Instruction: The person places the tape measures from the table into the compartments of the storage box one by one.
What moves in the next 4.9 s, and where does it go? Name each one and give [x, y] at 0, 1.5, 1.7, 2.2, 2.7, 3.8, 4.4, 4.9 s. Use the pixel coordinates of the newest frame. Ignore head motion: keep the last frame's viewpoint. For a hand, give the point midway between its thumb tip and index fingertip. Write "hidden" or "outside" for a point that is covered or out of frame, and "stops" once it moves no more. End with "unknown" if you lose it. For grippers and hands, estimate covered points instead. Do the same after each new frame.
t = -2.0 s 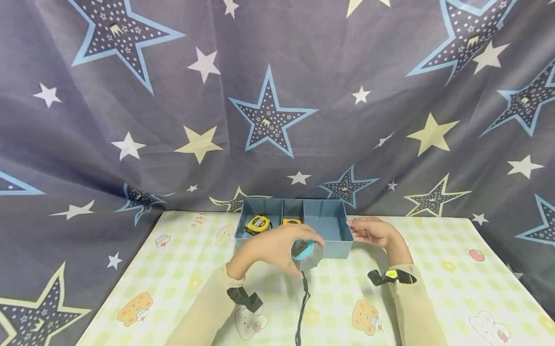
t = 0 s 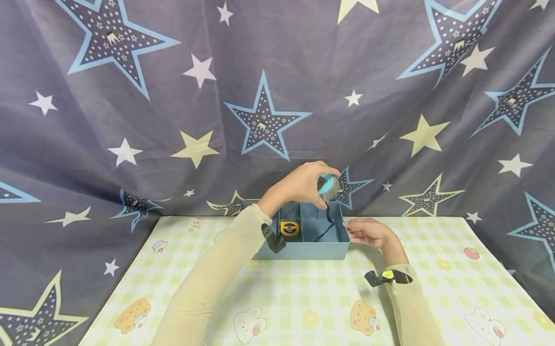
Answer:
gray and teal tape measure with black strap: [328, 186] [328, 200] [327, 202] [325, 204] [325, 207] [325, 211] [326, 211] [330, 213]
left hand: [326, 192] [325, 205] [324, 207] [321, 211] [321, 212] [320, 215] [323, 216] [325, 218]

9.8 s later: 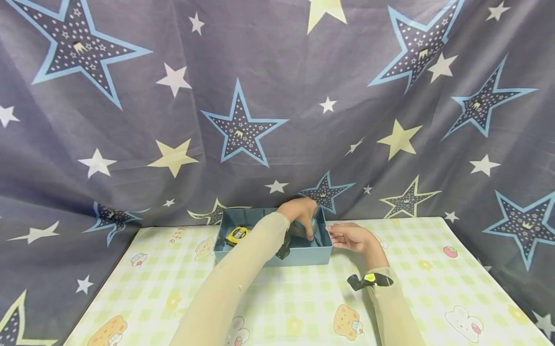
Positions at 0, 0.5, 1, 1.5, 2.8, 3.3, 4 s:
gray and teal tape measure with black strap: [313, 224] [312, 224] [312, 227] [310, 230] [304, 228] stops

